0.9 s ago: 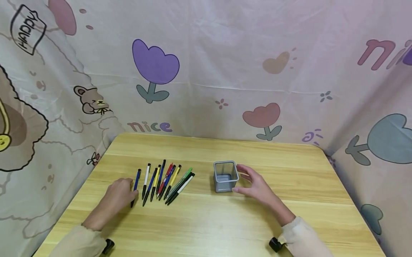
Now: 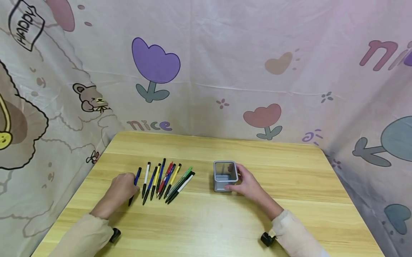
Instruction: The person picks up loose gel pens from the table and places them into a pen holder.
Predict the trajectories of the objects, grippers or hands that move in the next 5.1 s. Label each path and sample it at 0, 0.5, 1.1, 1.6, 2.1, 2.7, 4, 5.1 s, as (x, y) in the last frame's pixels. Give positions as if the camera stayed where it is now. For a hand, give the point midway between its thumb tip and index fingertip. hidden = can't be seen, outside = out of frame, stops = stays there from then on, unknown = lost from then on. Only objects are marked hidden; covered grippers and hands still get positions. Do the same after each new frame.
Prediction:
blue gel pen: (135, 186) (138, 183) (149, 171) (170, 163) (191, 158) (216, 157) (229, 169) (230, 168)
left hand: (129, 190) (134, 188) (143, 172) (166, 163) (189, 157) (213, 156) (228, 168) (227, 172)

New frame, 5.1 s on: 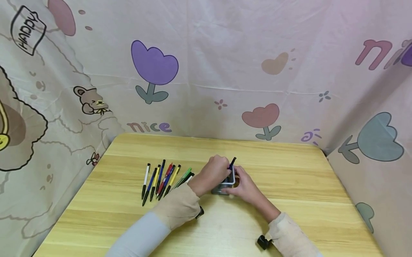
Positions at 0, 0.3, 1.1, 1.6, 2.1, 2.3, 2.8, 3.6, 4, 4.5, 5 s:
blue gel pen: (229, 168) (229, 170) (225, 176) stops
white gel pen: (190, 178) (190, 178) (190, 178) (190, 178) (190, 178) (192, 176) (193, 180) (195, 175) (202, 166) (211, 161) (219, 156)
left hand: (226, 172) (225, 171) (207, 157) (194, 172) (183, 183) (181, 185) (181, 187) (189, 180) (197, 170) (209, 162) (220, 156)

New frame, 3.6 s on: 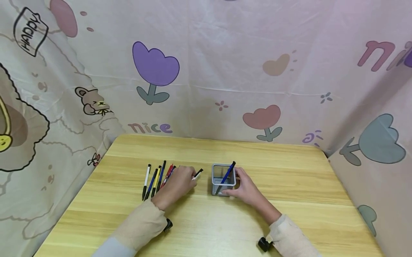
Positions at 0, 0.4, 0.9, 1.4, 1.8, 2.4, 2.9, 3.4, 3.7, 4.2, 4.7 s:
white gel pen: (195, 176) (202, 168) (211, 162) (219, 157) (227, 161) (229, 171) (231, 174) (231, 171) (231, 171) (231, 171) (227, 178)
left hand: (190, 181) (198, 171) (210, 163) (221, 157) (228, 161) (228, 172) (228, 177) (227, 175) (227, 175) (226, 173) (219, 162)

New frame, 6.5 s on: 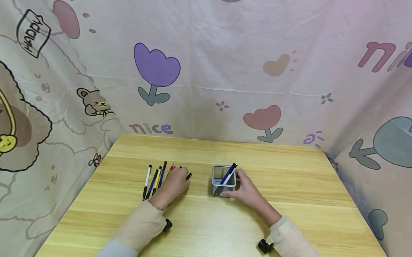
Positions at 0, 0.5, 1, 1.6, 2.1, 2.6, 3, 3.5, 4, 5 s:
black gel pen: (187, 177) (190, 180) (190, 181) (190, 184) (199, 172) (211, 162) (220, 158) (226, 165) (228, 175) (230, 173)
left hand: (183, 182) (182, 187) (183, 186) (191, 177) (201, 163) (215, 158) (225, 156) (231, 162) (232, 170) (230, 174)

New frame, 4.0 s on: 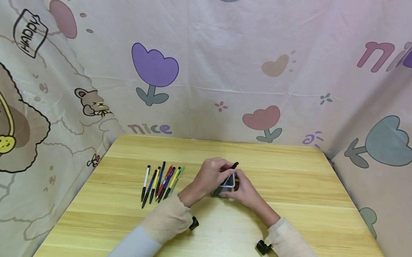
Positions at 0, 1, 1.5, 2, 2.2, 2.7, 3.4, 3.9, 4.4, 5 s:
green gel pen: (175, 183) (175, 183) (175, 183) (175, 183) (175, 183) hidden hidden hidden hidden (184, 174)
left hand: (231, 170) (229, 174) (228, 175) (224, 169) (221, 165) (206, 159) (188, 163) (181, 168) (179, 172) (178, 178)

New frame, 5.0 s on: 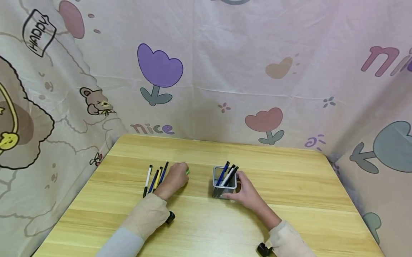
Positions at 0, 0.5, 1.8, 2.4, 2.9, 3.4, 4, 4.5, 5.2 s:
green gel pen: (187, 173) (189, 170) (212, 156) (226, 158) (231, 172) (232, 175) (232, 175) (232, 175) (230, 179)
left hand: (180, 179) (186, 172) (217, 154) (231, 155) (234, 167) (233, 173) (233, 173) (231, 174) (211, 163)

